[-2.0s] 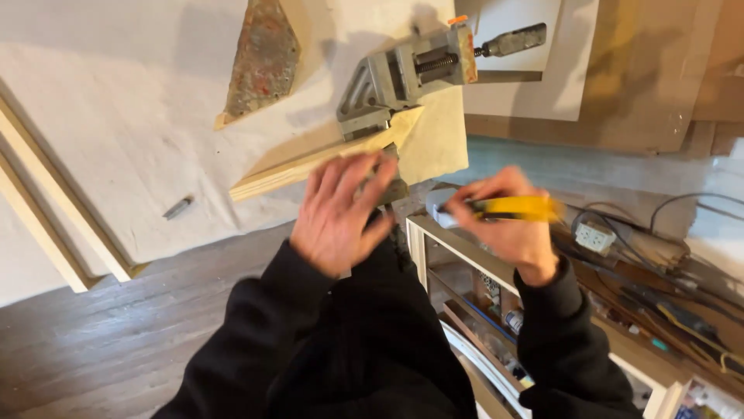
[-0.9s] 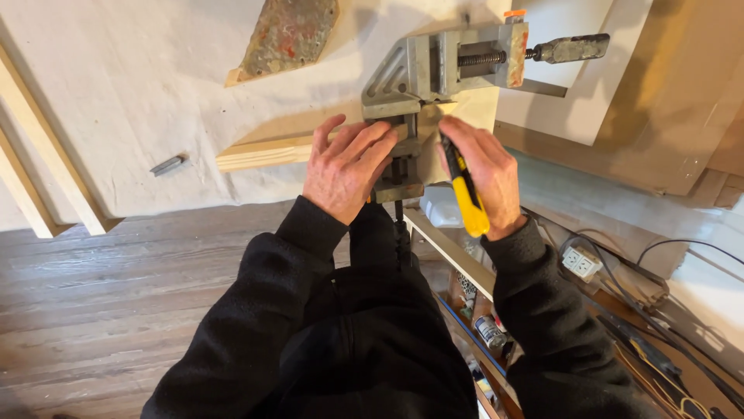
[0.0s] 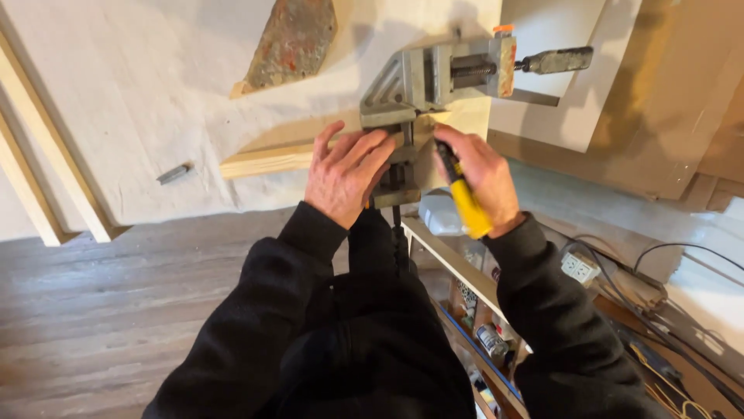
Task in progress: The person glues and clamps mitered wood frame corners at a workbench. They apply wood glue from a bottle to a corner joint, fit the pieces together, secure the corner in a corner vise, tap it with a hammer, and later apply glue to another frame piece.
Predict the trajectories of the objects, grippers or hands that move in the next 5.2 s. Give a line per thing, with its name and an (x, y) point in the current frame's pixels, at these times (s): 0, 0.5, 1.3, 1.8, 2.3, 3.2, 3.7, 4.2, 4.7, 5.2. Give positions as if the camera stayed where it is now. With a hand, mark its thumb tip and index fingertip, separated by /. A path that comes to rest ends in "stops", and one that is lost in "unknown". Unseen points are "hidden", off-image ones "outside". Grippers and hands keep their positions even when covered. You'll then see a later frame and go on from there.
yellow and black utility knife: (460, 190) (454, 206) (506, 185) (379, 212) (50, 205) (5, 172) stops
L-shaped wooden frame piece: (21, 180) (21, 180) (21, 180) (21, 180) (21, 180) outside outside outside outside outside
left hand: (382, 171)/(392, 146) (381, 168)/(389, 144) (370, 175)/(375, 146) (238, 287)/(247, 287) (95, 367)/(118, 369) (76, 219)/(44, 198) (32, 394)/(17, 385) outside outside outside
right hand: (436, 170)/(431, 145) (434, 167)/(434, 145) (446, 188)/(439, 172) (303, 257)/(294, 253) outside outside outside unknown

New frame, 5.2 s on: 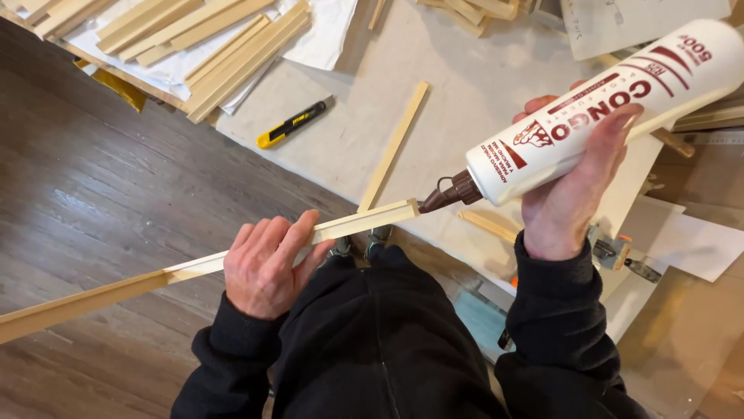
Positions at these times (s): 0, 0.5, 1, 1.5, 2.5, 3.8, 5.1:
white wood glue bottle: (599, 114) (604, 116) (607, 115) (607, 118) (493, 111) (379, 84) (410, 51)
L-shaped wooden frame piece: (200, 268) (203, 258) (205, 255) (204, 255) (298, 229) (325, 220) (318, 219)
left hand: (331, 237)/(311, 210) (334, 233)/(314, 203) (335, 232)/(316, 202) (334, 232)/(316, 203) (396, 198)/(384, 178) (409, 193)/(391, 167) (406, 189)/(395, 173)
right hand: (632, 118)/(578, 97) (610, 125)/(577, 102) (615, 121)/(580, 104) (611, 121)/(586, 104) (504, 68)/(454, 22) (364, 135)/(366, 43) (440, 86)/(424, 7)

